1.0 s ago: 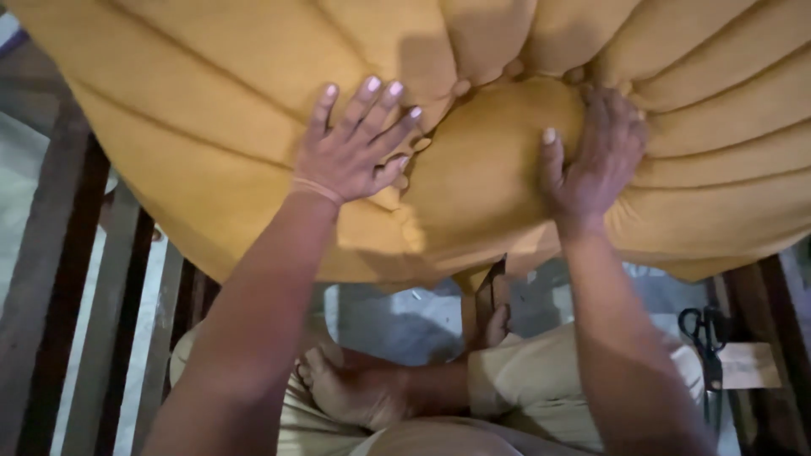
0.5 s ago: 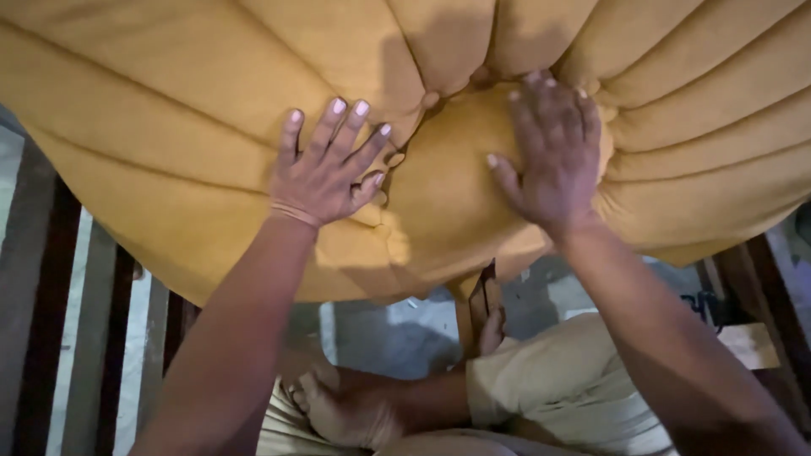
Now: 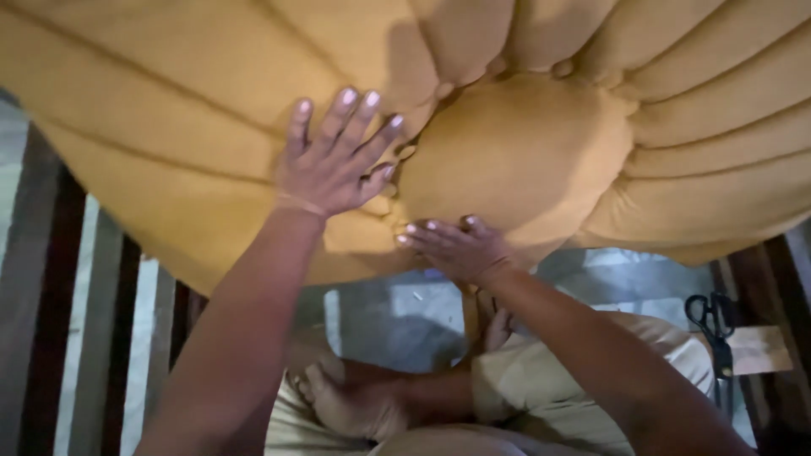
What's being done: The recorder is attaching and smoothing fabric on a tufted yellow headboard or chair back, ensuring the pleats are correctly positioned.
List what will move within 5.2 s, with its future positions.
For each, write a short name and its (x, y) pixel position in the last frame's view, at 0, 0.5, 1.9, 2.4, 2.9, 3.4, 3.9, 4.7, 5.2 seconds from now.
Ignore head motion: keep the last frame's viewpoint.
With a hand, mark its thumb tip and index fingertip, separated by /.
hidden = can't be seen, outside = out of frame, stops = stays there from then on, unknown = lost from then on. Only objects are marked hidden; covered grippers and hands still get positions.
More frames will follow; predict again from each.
left hand: (385, 161)/(392, 118) (379, 161)/(384, 118) (380, 173)/(375, 123) (379, 171)/(376, 126) (378, 169)/(381, 120) (379, 166)/(381, 118) (378, 166)/(382, 117) stops
right hand: (421, 254)/(401, 234) (438, 239)/(428, 213) (404, 157)/(414, 149) (413, 194)/(422, 154) (401, 199)/(424, 143) (401, 197)/(424, 143) (403, 201)/(424, 149) (430, 249)/(448, 211) (426, 249)/(446, 209)

